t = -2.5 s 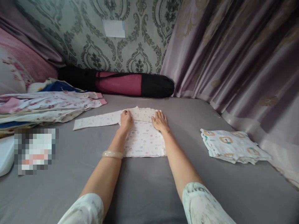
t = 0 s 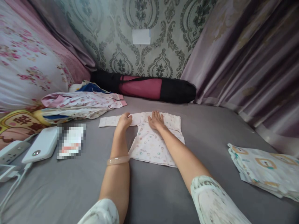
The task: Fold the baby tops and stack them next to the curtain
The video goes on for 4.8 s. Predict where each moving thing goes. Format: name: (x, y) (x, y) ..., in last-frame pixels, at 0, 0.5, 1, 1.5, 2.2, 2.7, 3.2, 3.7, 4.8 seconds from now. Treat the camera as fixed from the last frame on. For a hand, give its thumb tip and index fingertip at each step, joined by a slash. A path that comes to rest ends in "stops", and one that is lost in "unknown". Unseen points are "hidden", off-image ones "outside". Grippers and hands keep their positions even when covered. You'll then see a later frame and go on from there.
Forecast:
left hand: (131, 116)/(131, 114) (115, 117)/(113, 116) (107, 122)/(101, 120) (109, 118)/(106, 117) (118, 96)/(119, 93) (147, 100)/(146, 102) (144, 107)/(145, 105) (145, 121)/(147, 113) (156, 121)/(153, 115)
right hand: (149, 116)/(154, 112) (141, 117)/(145, 112) (141, 117)/(145, 112) (139, 119)/(142, 113) (135, 126)/(141, 113) (159, 114)/(155, 114) (165, 113)/(160, 114) (170, 117)/(168, 114) (158, 121)/(158, 116)

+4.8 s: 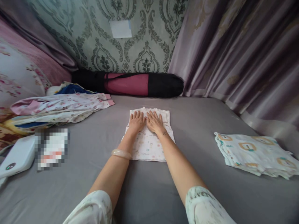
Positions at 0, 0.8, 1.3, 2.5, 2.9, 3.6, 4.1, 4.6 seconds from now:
left hand: (145, 117)/(142, 112) (143, 116)/(138, 112) (140, 115)/(137, 110) (140, 118)/(137, 113) (135, 116)/(136, 111) (128, 116)/(128, 110) (130, 114)/(131, 109) (138, 118)/(140, 114)
right hand: (147, 118)/(147, 112) (153, 115)/(157, 111) (155, 114)/(158, 110) (151, 113)/(156, 109) (142, 114)/(146, 108) (134, 113)/(138, 107) (132, 114)/(134, 108) (146, 114)/(149, 110)

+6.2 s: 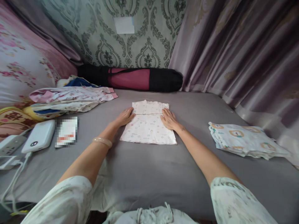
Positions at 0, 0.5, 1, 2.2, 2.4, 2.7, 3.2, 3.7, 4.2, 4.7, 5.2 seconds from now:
pale pink printed long-sleeved baby top: (149, 123) (149, 123) (149, 123) (150, 121) (150, 122) (150, 132) (151, 124) (151, 119) stops
left hand: (134, 114)/(134, 109) (135, 123)/(139, 120) (141, 143)/(143, 139) (122, 134)/(132, 128) (121, 135)/(131, 129) (118, 148)/(130, 144) (125, 127)/(129, 124) (131, 110)/(133, 115) (133, 109)/(132, 111) (132, 109)/(130, 111) (138, 112)/(136, 110)

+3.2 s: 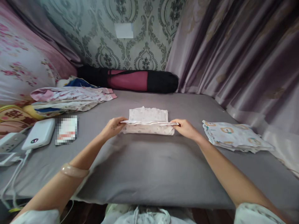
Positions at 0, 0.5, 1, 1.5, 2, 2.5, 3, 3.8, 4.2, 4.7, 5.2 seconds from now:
left hand: (125, 124)/(128, 122) (130, 110)/(131, 114) (131, 108)/(131, 111) (131, 109)/(128, 110) (137, 111)/(135, 109) (146, 115)/(145, 110) (146, 115)/(144, 110) (140, 115)/(137, 110) (138, 116)/(135, 111) (138, 118)/(137, 113) (138, 118)/(137, 113)
right hand: (173, 126)/(168, 125) (168, 111)/(168, 115) (168, 110)/(168, 111) (169, 111)/(169, 112) (162, 108)/(164, 108) (148, 117)/(146, 110) (149, 116)/(148, 109) (157, 114)/(160, 108) (159, 115)/(163, 110) (155, 114)/(159, 109) unknown

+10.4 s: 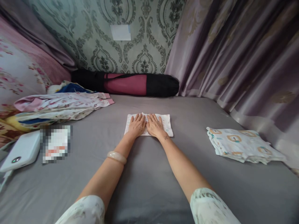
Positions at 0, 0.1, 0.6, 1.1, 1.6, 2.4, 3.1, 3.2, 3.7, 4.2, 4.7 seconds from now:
pale pink printed long-sleeved baby top: (149, 125) (149, 125) (149, 125) (149, 125) (149, 125) (149, 125) (149, 125) (149, 125) (149, 125) (150, 125) (152, 106)
left hand: (145, 122)/(145, 116) (145, 121)/(144, 115) (144, 122)/(141, 116) (143, 120)/(139, 115) (141, 120)/(137, 115) (139, 119)/(137, 117) (135, 118)/(136, 116) (135, 118)/(135, 117) (134, 118)/(135, 117) (137, 115)/(137, 115) (133, 98)/(135, 96)

